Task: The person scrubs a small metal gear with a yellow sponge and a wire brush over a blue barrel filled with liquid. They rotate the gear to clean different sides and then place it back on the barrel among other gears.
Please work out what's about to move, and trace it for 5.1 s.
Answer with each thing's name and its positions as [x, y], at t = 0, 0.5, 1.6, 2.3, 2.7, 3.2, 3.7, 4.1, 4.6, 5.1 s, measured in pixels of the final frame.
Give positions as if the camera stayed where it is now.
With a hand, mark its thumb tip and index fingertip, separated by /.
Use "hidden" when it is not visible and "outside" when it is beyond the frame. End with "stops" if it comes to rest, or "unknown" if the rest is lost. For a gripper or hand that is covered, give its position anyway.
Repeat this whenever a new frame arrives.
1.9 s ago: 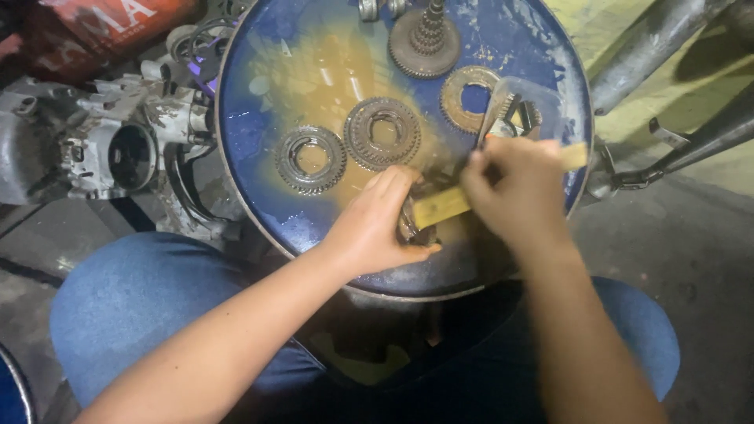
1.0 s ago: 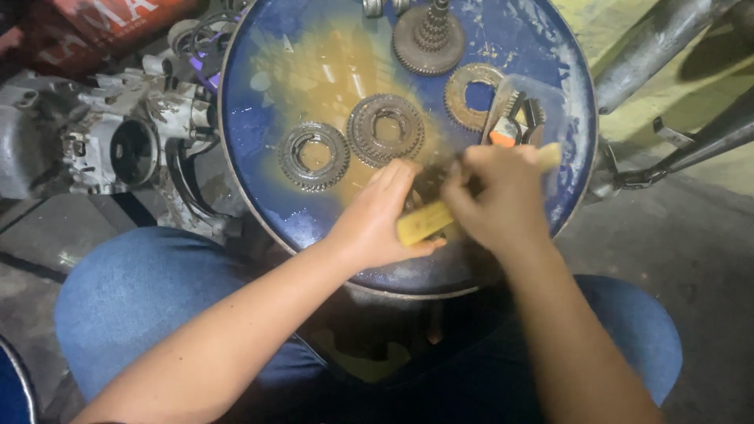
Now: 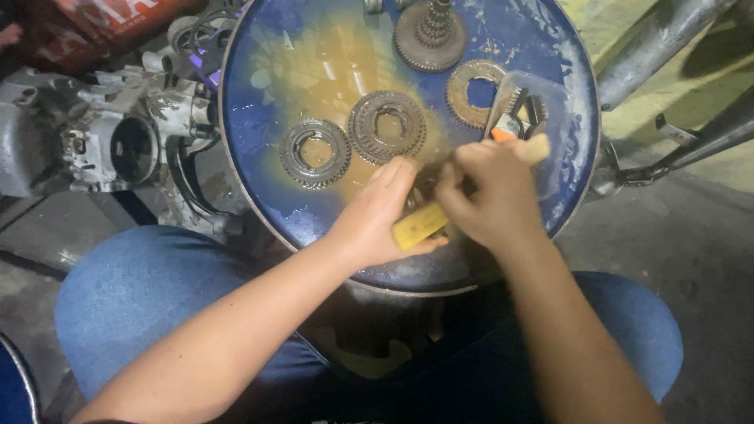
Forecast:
small dark metal gear: [419, 200] [419, 202] [419, 202] [423, 197] [423, 188] [411, 199] [429, 201] [436, 192] [430, 196] [426, 205]
wire brush with yellow wooden handle: [471, 191] [478, 192] [545, 174] [549, 157] [540, 156] [539, 156] [532, 161] [520, 167] [493, 182] [491, 198]
left hand: [443, 248]/[426, 170] [435, 246]/[425, 169] [439, 239]/[421, 168] [430, 208]/[414, 196] [426, 197]/[420, 184] [414, 177]/[417, 209] [433, 208]/[441, 216] [430, 226]/[431, 217] [438, 232]/[433, 217] [440, 227]/[428, 217]
right hand: [450, 179]/[465, 194] [458, 176]/[473, 191] [529, 141]/[545, 171] [584, 120]/[560, 176] [570, 126]/[542, 157] [566, 128]/[544, 168] [556, 130]/[542, 177] [536, 141]/[526, 176] [491, 156]/[494, 183] [462, 176]/[481, 193]

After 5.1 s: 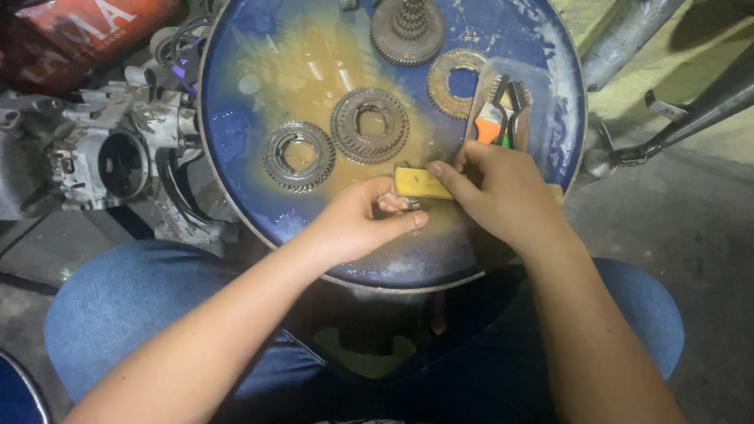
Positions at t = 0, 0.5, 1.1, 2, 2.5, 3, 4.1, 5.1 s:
wire brush with yellow wooden handle: [474, 188] [475, 189] [470, 184] [472, 185] [497, 167] [505, 165] [509, 164] [483, 178]
left hand: [422, 222]/[411, 212] [433, 231]/[400, 162] [435, 243]/[411, 156] [434, 242]/[413, 172] [433, 240]/[408, 169] [430, 240]/[405, 167] [434, 235]/[406, 165] [430, 245]/[410, 168]
right hand: [443, 168]/[464, 184] [441, 169]/[463, 186] [432, 176]/[454, 170] [433, 187]/[451, 188] [468, 165]/[483, 170] [471, 154]/[487, 164] [476, 152]/[487, 157] [453, 179]/[464, 179]

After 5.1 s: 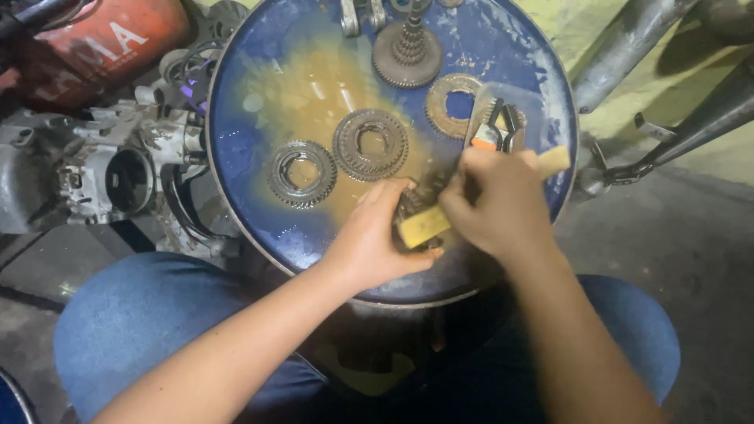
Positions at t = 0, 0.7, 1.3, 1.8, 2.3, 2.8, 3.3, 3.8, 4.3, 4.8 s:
wire brush with yellow wooden handle: [484, 196] [481, 194] [484, 198] [503, 187] [490, 193] [466, 205] [481, 195] [495, 188] [480, 198] [468, 204]
right hand: [456, 196]/[466, 197] [459, 189]/[469, 191] [456, 194]/[461, 196] [472, 179]/[484, 186] [464, 187]/[474, 194] [439, 202]/[451, 205] [455, 193]/[462, 196] [467, 177]/[479, 183] [458, 191]/[466, 196] [445, 195]/[454, 203]

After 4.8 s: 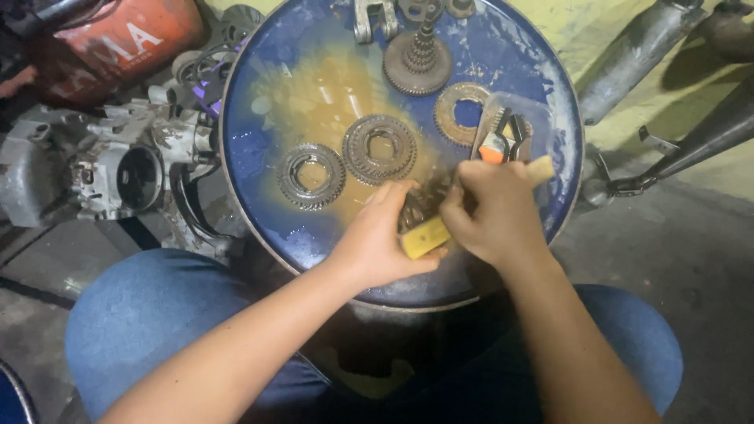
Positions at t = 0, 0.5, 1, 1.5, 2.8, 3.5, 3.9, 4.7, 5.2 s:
small dark metal gear: [417, 213] [420, 220] [420, 219] [424, 215] [422, 208] [424, 225] [416, 229] [420, 209] [403, 206]
wire brush with yellow wooden handle: [477, 207] [504, 194] [505, 194] [474, 212] [526, 187] [531, 188] [528, 190] [537, 187] [550, 187]
left hand: [442, 257]/[418, 186] [442, 262]/[424, 189] [441, 263]/[424, 188] [443, 265]/[428, 189] [416, 209]/[414, 194] [401, 225]/[414, 206] [401, 215]/[408, 207] [409, 212]/[402, 194] [383, 206]/[384, 201]
right hand: [454, 197]/[462, 206] [475, 184]/[486, 191] [480, 181]/[491, 192] [450, 204]/[461, 213] [514, 161]/[516, 180] [542, 146]/[535, 173] [520, 155]/[521, 185] [532, 153]/[530, 182] [545, 136]/[543, 177]

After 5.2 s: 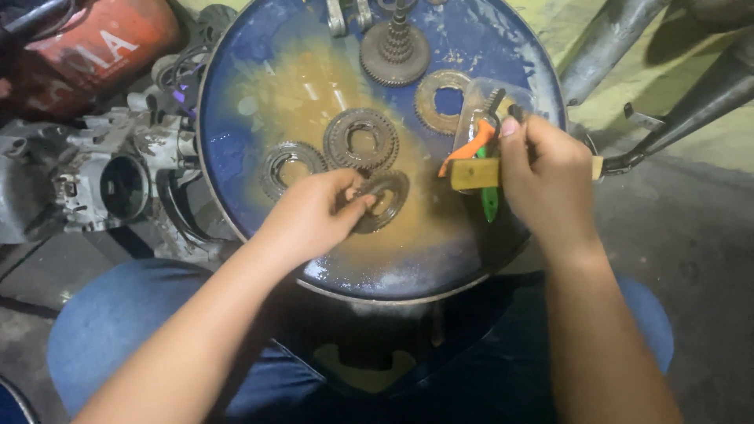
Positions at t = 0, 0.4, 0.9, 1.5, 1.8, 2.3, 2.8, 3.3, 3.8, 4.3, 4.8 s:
small dark metal gear: [379, 200] [376, 211] [381, 206] [391, 209] [391, 207] [395, 211] [392, 206] [393, 209] [395, 206] [389, 205] [396, 205]
wire brush with yellow wooden handle: [521, 172] [508, 175] [463, 189] [461, 192] [465, 189] [487, 179] [459, 191] [481, 178] [469, 187] [457, 188] [474, 178]
left hand: [359, 202]/[360, 197] [371, 224]/[361, 205] [398, 236]/[396, 187] [404, 241]/[402, 184] [405, 241]/[399, 182] [407, 243]/[399, 184] [407, 242]/[400, 183] [404, 242]/[399, 189] [410, 243]/[404, 187] stops
right hand: [513, 121]/[514, 162] [492, 129]/[498, 172] [441, 157]/[450, 190] [435, 177]/[445, 191] [437, 171]/[444, 185] [455, 165]/[463, 175] [433, 182]/[442, 190] [452, 164]/[463, 175] [442, 174]/[452, 185] [432, 189]/[442, 189] [447, 167]/[459, 176]

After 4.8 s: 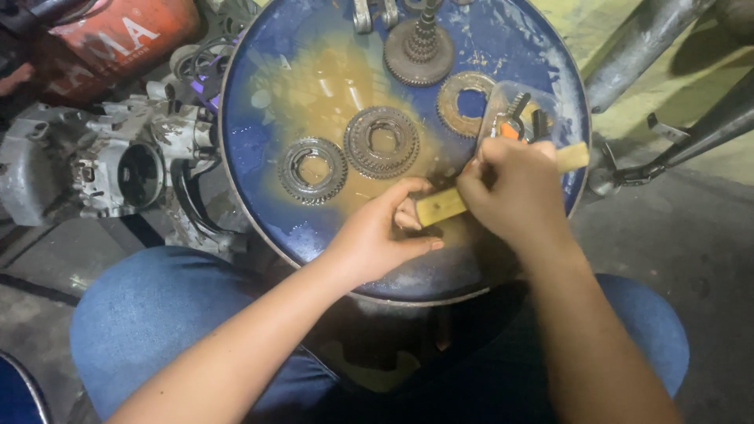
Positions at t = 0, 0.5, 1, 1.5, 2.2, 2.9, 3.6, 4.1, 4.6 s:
wire brush with yellow wooden handle: [502, 184] [476, 199] [493, 189] [505, 186] [508, 183] [510, 182] [486, 193] [505, 185] [504, 187]
right hand: [474, 171]/[486, 180] [444, 193]/[456, 201] [462, 180]/[474, 188] [476, 172]/[488, 180] [478, 167]/[487, 174] [480, 169]/[492, 180] [456, 185]/[465, 193] [472, 173]/[489, 186] [472, 173]/[485, 185]

